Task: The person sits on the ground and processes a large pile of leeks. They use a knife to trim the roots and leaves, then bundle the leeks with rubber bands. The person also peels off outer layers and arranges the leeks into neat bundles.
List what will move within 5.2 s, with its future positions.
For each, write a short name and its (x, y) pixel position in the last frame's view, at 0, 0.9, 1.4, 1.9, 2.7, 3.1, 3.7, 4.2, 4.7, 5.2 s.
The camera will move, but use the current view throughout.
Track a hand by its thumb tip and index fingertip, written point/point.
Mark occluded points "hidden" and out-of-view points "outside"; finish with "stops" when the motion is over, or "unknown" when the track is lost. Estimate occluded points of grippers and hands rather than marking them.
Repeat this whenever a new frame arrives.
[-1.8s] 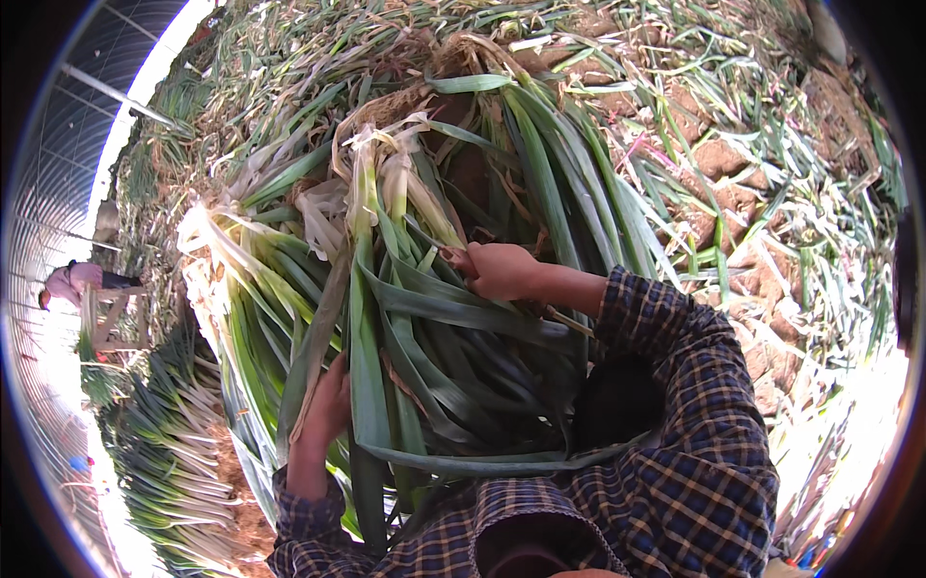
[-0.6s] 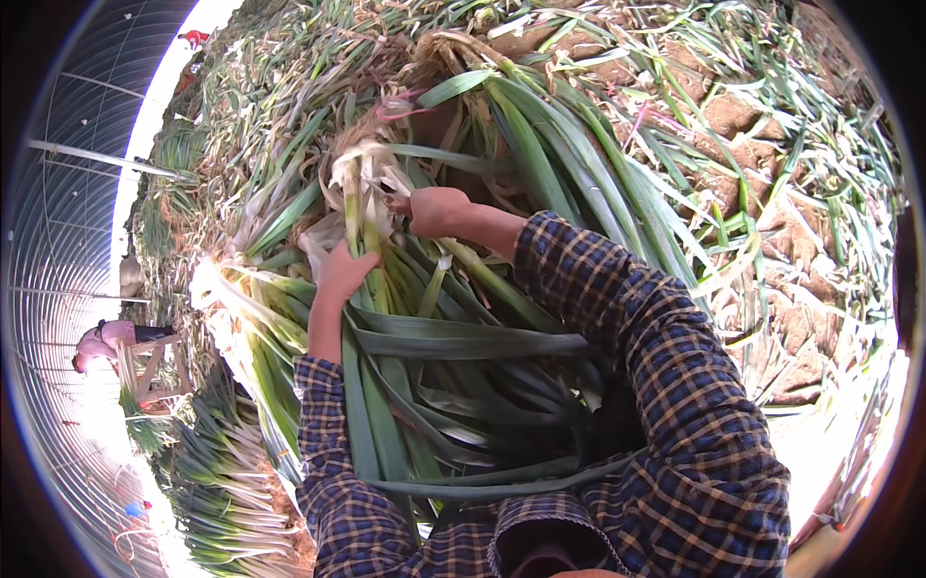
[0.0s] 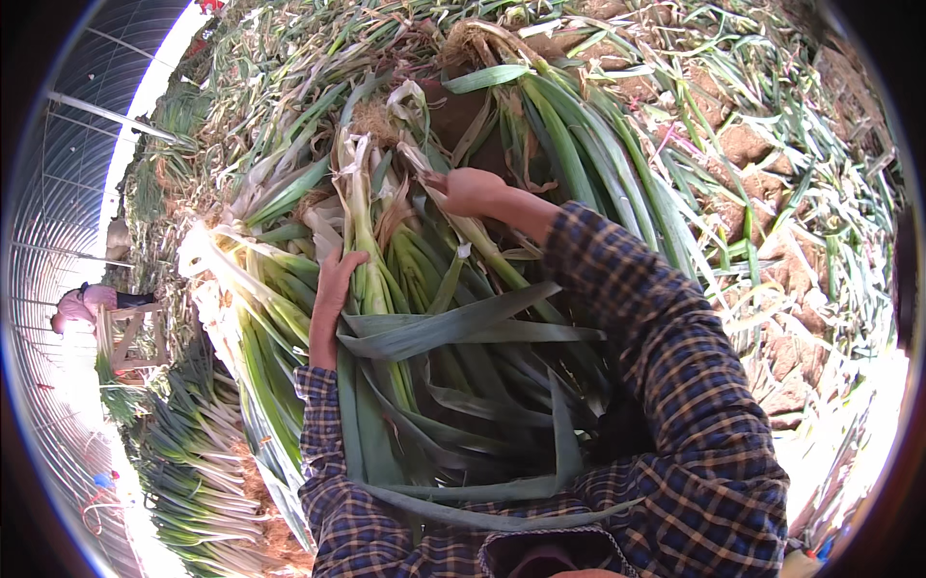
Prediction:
air blow gun with hose: (434, 182) (516, 192) (624, 164) (560, 204) (661, 150) (637, 162) (529, 200) (503, 116) (538, 152) (543, 210)
bunch of leeks: (370, 286) (428, 229) stops
small bunch of leeks: (561, 149) (561, 149) (567, 164) (419, 243) (499, 223) (499, 223) hidden hidden hidden hidden
bunch of leeks: (619, 173) (619, 173) (619, 173) (619, 173) (619, 173) (549, 189) (465, 226) (506, 226) (503, 217) (466, 224)
left hand: (362, 254)/(365, 249) (538, 262)/(524, 230) (601, 198)/(542, 177) (401, 278)/(407, 257) (607, 217)/(582, 202) (524, 166)/(536, 172) (453, 256)/(428, 236) (515, 264)/(495, 235) (523, 228)/(470, 190) (452, 221)/(453, 222)
right hand: (451, 204)/(451, 198) (534, 229)/(549, 220) (630, 194)/(629, 191) (574, 244)/(587, 232) (653, 167)/(663, 174) (625, 192)/(631, 196) (552, 220)/(548, 214) (515, 135)/(517, 134) (550, 178)/(556, 184) (553, 242)/(560, 247)

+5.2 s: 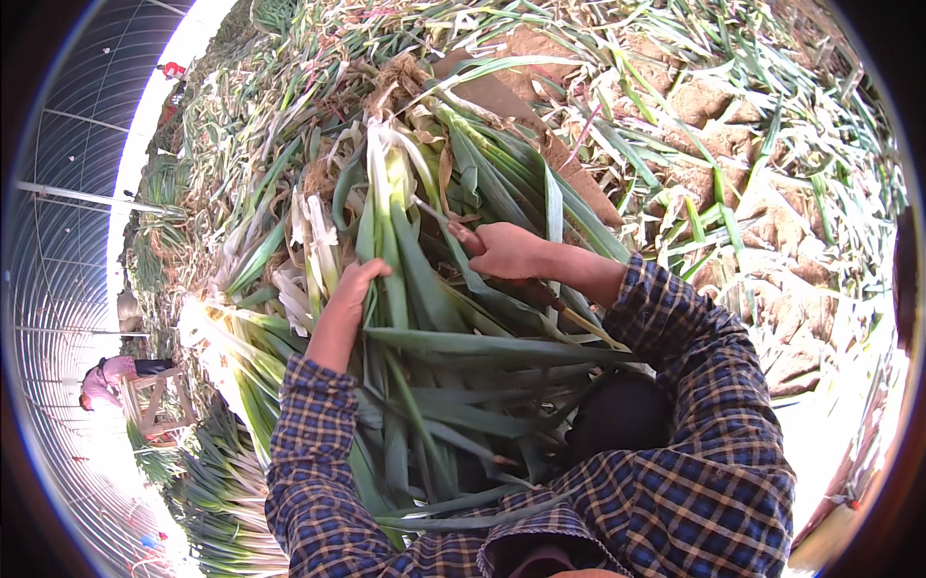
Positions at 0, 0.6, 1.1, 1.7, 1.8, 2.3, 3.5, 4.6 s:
air blow gun with hose: (463, 236) (422, 180) (383, 189) (355, 214) (369, 200) (493, 216) (518, 197) (364, 230)
bunch of leeks: (391, 267) (379, 278) (358, 285) (300, 342) (301, 338) (346, 316) hidden hidden
bunch of leeks: (506, 181) (506, 181) (506, 181) (506, 181) (506, 181) (506, 181) (389, 297) (317, 423)
left hand: (385, 265)/(390, 263) (371, 286)/(381, 286) (338, 296)/(354, 293) (293, 377)/(297, 357) (286, 355)/(280, 330) (367, 293)/(363, 255) (360, 384)/(373, 378) (352, 503)/(344, 495)
right hand: (478, 265)/(489, 267) (435, 203)/(429, 196) (388, 201)/(385, 190) (360, 233)/(378, 240) (367, 225)/(388, 235) (504, 247)/(515, 245) (528, 233)/(542, 234) (381, 247)/(366, 233)

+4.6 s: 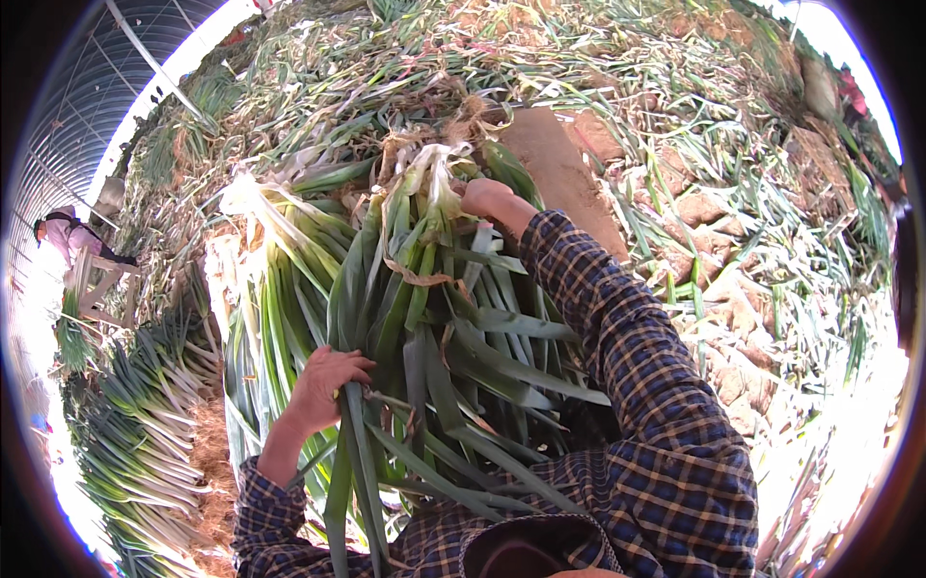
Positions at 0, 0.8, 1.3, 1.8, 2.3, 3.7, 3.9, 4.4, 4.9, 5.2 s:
air blow gun with hose: (459, 188) (407, 233) (405, 236) (407, 234) (392, 242) (381, 207) (380, 211) (475, 155) (500, 188) (549, 186)
bunch of leeks: (383, 296) (378, 316) (362, 332) (374, 315) (363, 330) (343, 322) (337, 293) (415, 272) (515, 190) (515, 190)
left hand: (362, 398)/(365, 381) (376, 399)/(377, 380) (334, 340)/(346, 305) (358, 270)/(355, 276) (338, 296)/(356, 292) (339, 305)/(345, 298) (325, 252)/(326, 243) (408, 271)/(387, 233) (402, 247)/(392, 235) (532, 230)/(546, 212)
right hand: (469, 203)/(455, 192) (440, 237)/(450, 239) (434, 240)/(444, 238) (436, 249)/(449, 244) (423, 250)/(435, 248) (377, 209)/(396, 209) (389, 220)/(394, 214) (469, 175)/(481, 180) (503, 201)/(510, 206) (553, 201)/(555, 208)

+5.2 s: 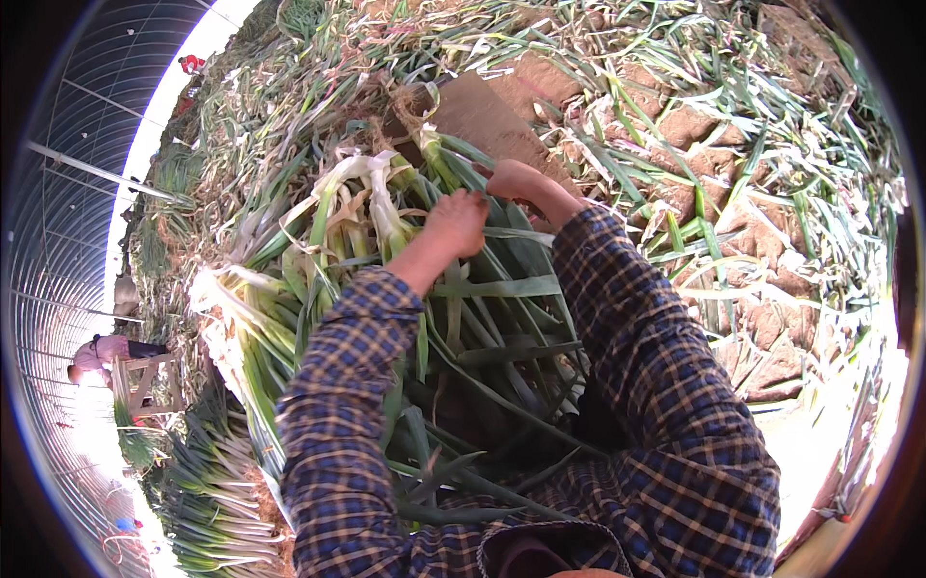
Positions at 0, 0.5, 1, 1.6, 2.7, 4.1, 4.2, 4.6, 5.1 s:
air blow gun with hose: (483, 171) (497, 164) (489, 148) (401, 268) (384, 225) (423, 231) (423, 217) (433, 232) (445, 247)
bunch of leeks: (495, 231) (497, 216) (410, 248) (354, 346) (370, 330) (435, 310) (467, 287) stops
left hand: (471, 235)/(484, 206) (508, 248)/(533, 231) (413, 282)/(416, 266) (305, 432)/(314, 422) (322, 442)/(331, 429) (367, 412)/(396, 358) (397, 340)/(390, 286) (427, 343)/(415, 282) (415, 336)/(409, 286)
right hand: (492, 188)/(500, 192) (505, 180)/(512, 184) (490, 171)/(505, 177) (423, 285)/(435, 276) (394, 236)/(407, 232) (441, 244)/(454, 236) (441, 231)/(455, 227) (453, 241)/(464, 235) (468, 258)/(475, 251)

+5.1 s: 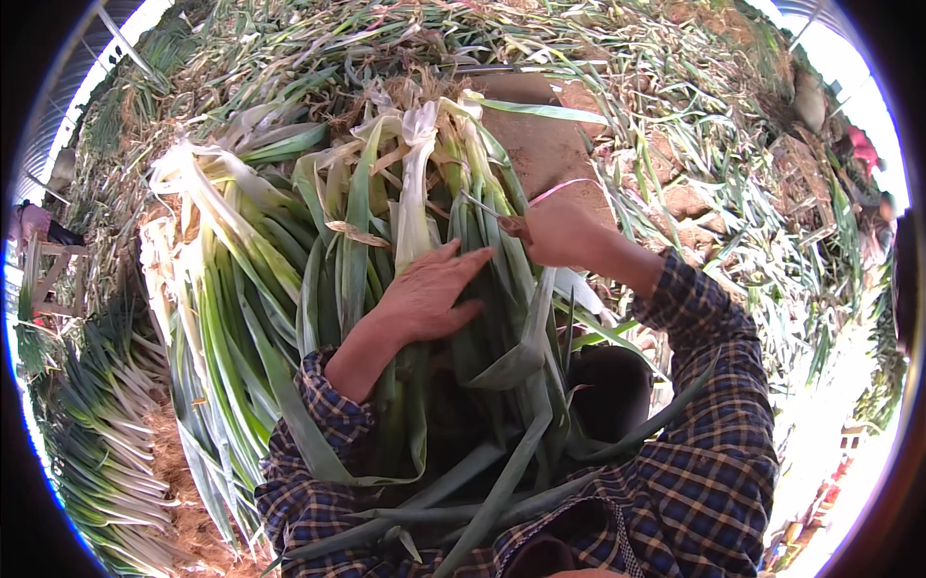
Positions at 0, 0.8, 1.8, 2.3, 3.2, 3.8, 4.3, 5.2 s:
air blow gun with hose: (511, 224) (515, 229) (495, 181) (466, 148) (462, 156) (475, 252) (454, 297) (373, 146)
left hand: (476, 304)/(484, 249) (430, 268)/(438, 232) (421, 272)/(435, 229) (422, 273)/(435, 231) (428, 268)/(441, 237) (494, 426)/(480, 362) (441, 381)/(421, 336) (384, 308)/(346, 260)
right hand: (536, 243)/(538, 239) (542, 248)/(548, 244) (513, 201)/(512, 196) (478, 156)/(481, 157) (466, 178)/(475, 178) (492, 279)/(512, 276) (480, 323)/(502, 319) (395, 148)/(404, 149)

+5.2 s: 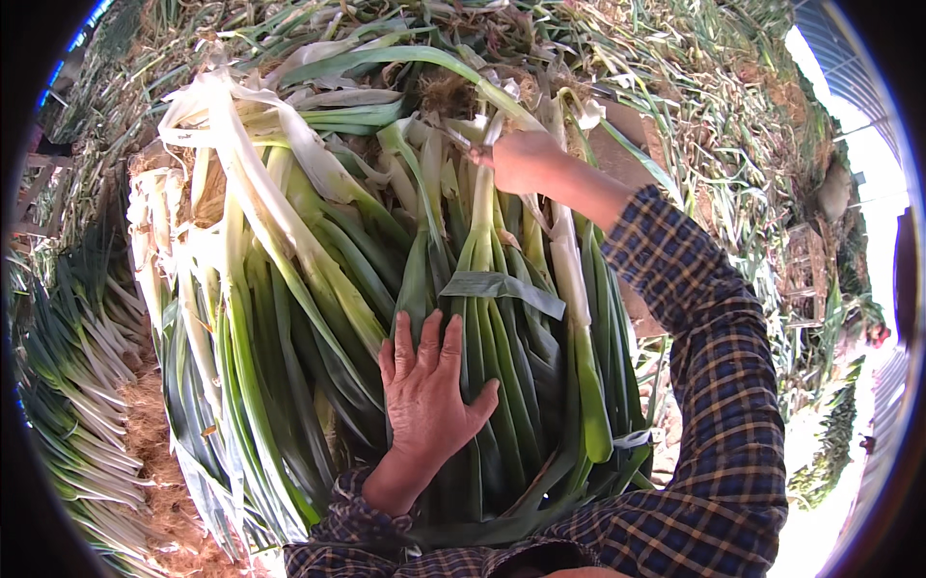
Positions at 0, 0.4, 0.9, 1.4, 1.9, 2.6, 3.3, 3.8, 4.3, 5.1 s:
air blow gun with hose: (479, 153) (456, 148) (517, 169) (512, 164) (437, 249) (300, 158) (512, 544) (788, 541) hidden hidden
left hand: (486, 381)/(451, 318) (477, 371)/(446, 314) (480, 367)/(443, 313) (482, 412)/(458, 365) (488, 412)/(461, 368) (453, 533)/(448, 503) (376, 567)/(371, 560) (529, 515)/(515, 508) (668, 505)/(654, 493) (660, 526)/(648, 518)
right hand: (508, 168)/(514, 170) (478, 160)/(496, 163) (532, 181)/(541, 189) (520, 185)/(524, 189) (468, 255)/(476, 259) (309, 201)/(333, 214) (509, 568)/(514, 554) (787, 547)/(786, 537) unknown

